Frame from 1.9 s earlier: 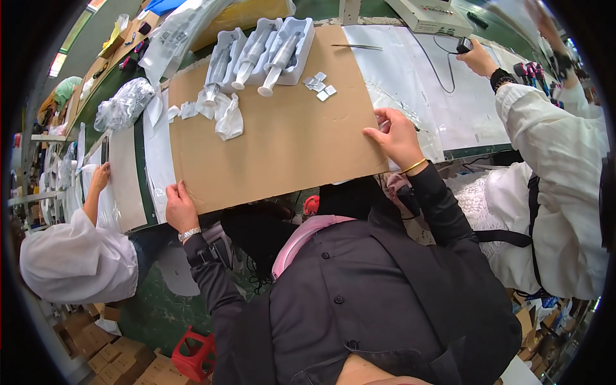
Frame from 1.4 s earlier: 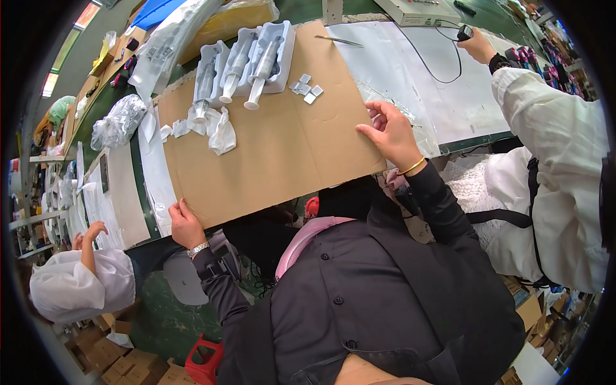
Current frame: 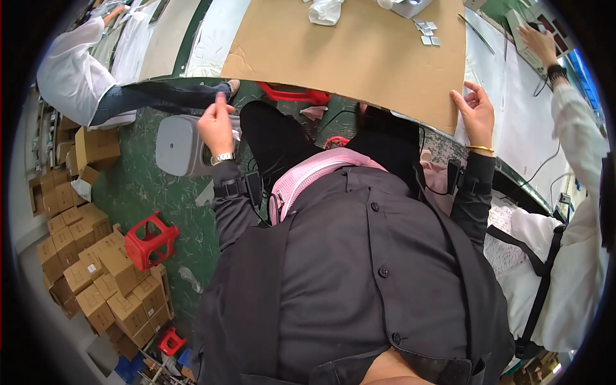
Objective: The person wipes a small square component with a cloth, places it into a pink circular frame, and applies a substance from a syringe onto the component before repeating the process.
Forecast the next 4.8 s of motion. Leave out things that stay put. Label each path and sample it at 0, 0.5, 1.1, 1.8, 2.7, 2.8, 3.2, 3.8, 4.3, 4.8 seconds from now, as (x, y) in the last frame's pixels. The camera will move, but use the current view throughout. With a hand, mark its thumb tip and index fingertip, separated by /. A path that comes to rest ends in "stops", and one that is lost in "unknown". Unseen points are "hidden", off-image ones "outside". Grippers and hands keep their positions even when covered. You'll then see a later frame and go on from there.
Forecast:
small white wiping cloth: hidden hidden hidden hidden (256, 61) (314, 45) (389, 53) (425, 108) (422, 110) (422, 112)
left hand: (221, 93)/(227, 104) (344, 136)/(345, 142) (320, 103)/(321, 108) (305, 104)/(304, 105) (240, 40)/(267, 32) (298, 28)/(323, 17) (342, 3)/outside outside outside outside
right hand: (453, 91)/(464, 84) (463, 94)/(469, 89) (472, 116)/(474, 110) (470, 106)/(475, 103) (385, 63)/(377, 44) (363, 66)/(353, 40) (396, 41)/(386, 39) (427, 106)/(423, 92) stops

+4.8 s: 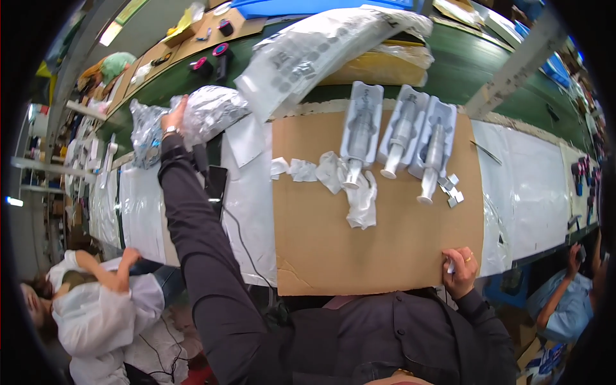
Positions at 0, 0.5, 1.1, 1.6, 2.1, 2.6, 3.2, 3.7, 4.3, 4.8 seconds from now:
small white wiping cloth: (450, 267) (444, 263) (447, 262) (444, 258) (458, 252) (493, 230) (523, 206) (527, 175) (515, 157) hidden
clear bag of silver squares: (212, 112) (186, 124) (195, 119) (184, 114) (121, 157) (449, 190) (527, 161) (542, 159) (489, 149) (485, 157)
metal tweezers: (486, 152) (486, 152) (486, 152) (486, 152) (486, 152) (474, 143) (539, 185) (542, 165) (527, 139) (503, 121)
left hand: (169, 104)/(162, 120) (170, 121)/(164, 124) (172, 127)/(164, 139) (147, 105)/(150, 105) (45, 142)/(53, 120) unknown
right hand: (449, 257)/(447, 249) (443, 260)/(443, 251) (446, 254)/(445, 248) (443, 254)/(444, 245) (452, 244)/(452, 241) (478, 143)/(478, 138) (528, 189)/(522, 193) (532, 163)/(527, 152) (519, 143)/(514, 144) (508, 133)/(508, 133)

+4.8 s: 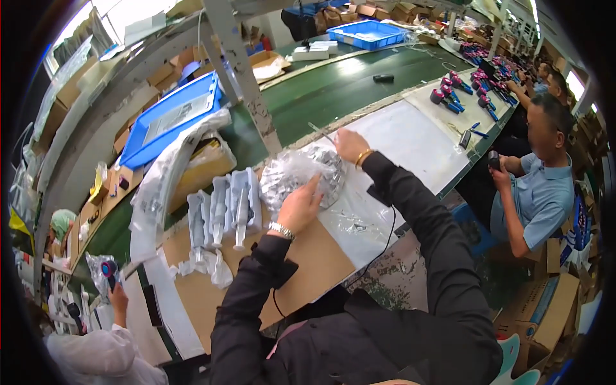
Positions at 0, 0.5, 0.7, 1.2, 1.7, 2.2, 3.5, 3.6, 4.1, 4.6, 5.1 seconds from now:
small white wiping cloth: hidden hidden hidden hidden hidden hidden (272, 195) (271, 182) (256, 166) (246, 153) (240, 150)
clear bag of silver squares: (303, 176) (309, 172) (298, 175) (304, 173) (306, 166) (287, 175) stops
metal tweezers: (321, 133) (333, 139) hidden hidden hidden hidden hidden hidden hidden hidden hidden
bunch of crumpled white cloths: (212, 267) (212, 267) (212, 267) (212, 267) (212, 267) (212, 267) (186, 268) (173, 267) hidden hidden hidden
left hand: (320, 192)/(314, 179) (312, 194)/(307, 184) (314, 195)/(310, 183) (304, 202)/(308, 185) (305, 198)/(307, 182) (206, 218)/(204, 223) (193, 272)/(189, 267) (178, 271)/(174, 265) (170, 229)/(170, 226) (182, 189)/(182, 174) (186, 181)/(184, 163)
right hand: (335, 137)/(339, 136) (344, 135)/(345, 134) (313, 157)/(305, 150) (321, 179)/(323, 160) (330, 162)/(330, 154) (314, 183)/(315, 183) (271, 181)/(266, 188) (266, 172)/(263, 178) (263, 177)/(263, 178) (234, 147)/(233, 142) (226, 151)/(220, 149)

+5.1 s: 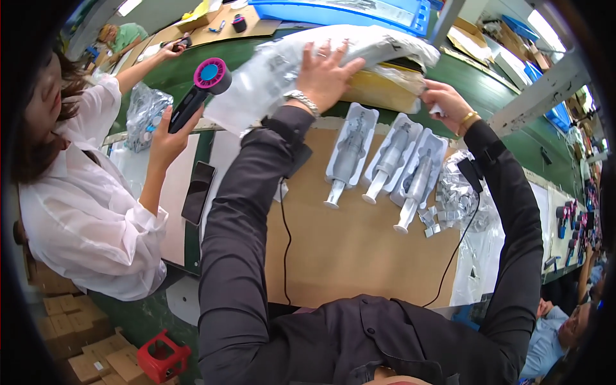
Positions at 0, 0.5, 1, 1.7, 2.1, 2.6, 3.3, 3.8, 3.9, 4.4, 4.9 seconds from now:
small white wiping cloth: (436, 110) (377, 99) (453, 153) (455, 173) hidden hidden hidden (443, 179) (449, 181) (398, 262) (459, 248)
long white plastic bag: (322, 53) (299, 35) (281, 39) (283, 35) (293, 47) stops
yellow box in plastic wrap: (385, 87) (326, 82) (312, 76) (309, 75) (313, 85) (305, 82) stops
white trays of syringes: (392, 159) (392, 159) (392, 159) (392, 159) (392, 159) (392, 159) (380, 151) stops
left hand: (346, 81)/(362, 61) (306, 72)/(319, 54) (334, 84)/(344, 74) (329, 81)/(341, 70) (304, 89)/(320, 79) (305, 130)/(304, 131) (324, 156)/(326, 157) (322, 165)/(320, 161) (331, 177)/(325, 165) (394, 254)/(396, 251) (428, 247)/(411, 253)
right hand: (423, 96)/(412, 84) (356, 81)/(340, 68) (438, 115)/(425, 115) (440, 139)/(431, 146) (453, 161)/(447, 166) (429, 189)/(429, 187) (421, 159)/(419, 159) (445, 138)/(432, 139) (464, 151)/(437, 148) (412, 254)/(400, 248) (470, 236)/(467, 230)

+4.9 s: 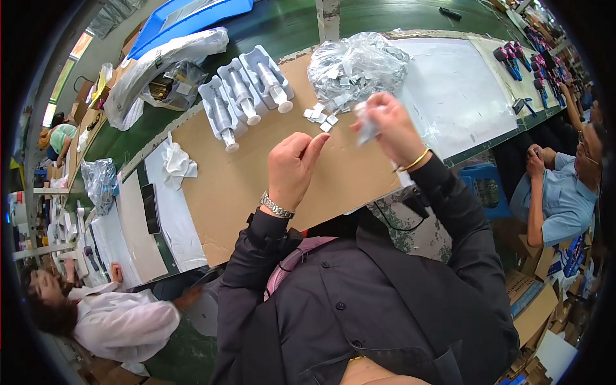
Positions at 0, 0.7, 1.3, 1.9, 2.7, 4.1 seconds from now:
small white wiping cloth: (366, 123) hidden hidden (358, 124) (308, 191) hidden
clear bag of silver squares: (358, 71) (349, 73) (354, 68) (360, 72) (360, 72) (365, 50)
left hand: (320, 138)/(308, 153) (317, 145)/(307, 158) (336, 112)/(329, 103) (350, 132)/(348, 120) (296, 186)/(295, 187) (323, 204)/(308, 176)
right hand: (366, 104)/(363, 103) (359, 75)/(363, 45) (377, 48)/(378, 42) (367, 112)/(350, 98) (314, 184)/(313, 181) (374, 70)/(385, 45)

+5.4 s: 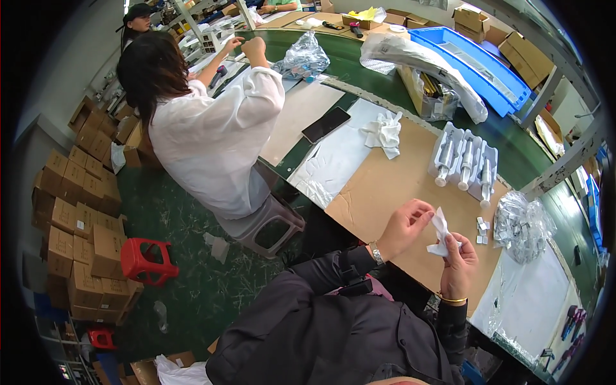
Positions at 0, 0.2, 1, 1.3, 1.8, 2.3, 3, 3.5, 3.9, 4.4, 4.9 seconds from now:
small white wiping cloth: (440, 234) (439, 245) (447, 244) (442, 241) (434, 246) (426, 241) (475, 251) (496, 248) (504, 247) (501, 211) (520, 231)
left hand: (434, 217)/(435, 213) (441, 226)/(445, 218) (442, 235)/(444, 231) (437, 231)/(436, 229) (436, 234)/(436, 234) (424, 225)/(420, 233) (448, 248)/(452, 249) (424, 230)/(418, 238) (428, 236)/(424, 242) stops
right hand: (452, 238)/(451, 232) (450, 239)/(445, 228) (457, 243)/(457, 234) (455, 243)/(454, 234) (451, 243)/(446, 241) (448, 238)/(445, 234) (487, 252)/(485, 246) (505, 242)/(506, 245) (508, 241)/(506, 243) (501, 209)/(503, 211) (518, 226)/(514, 232)

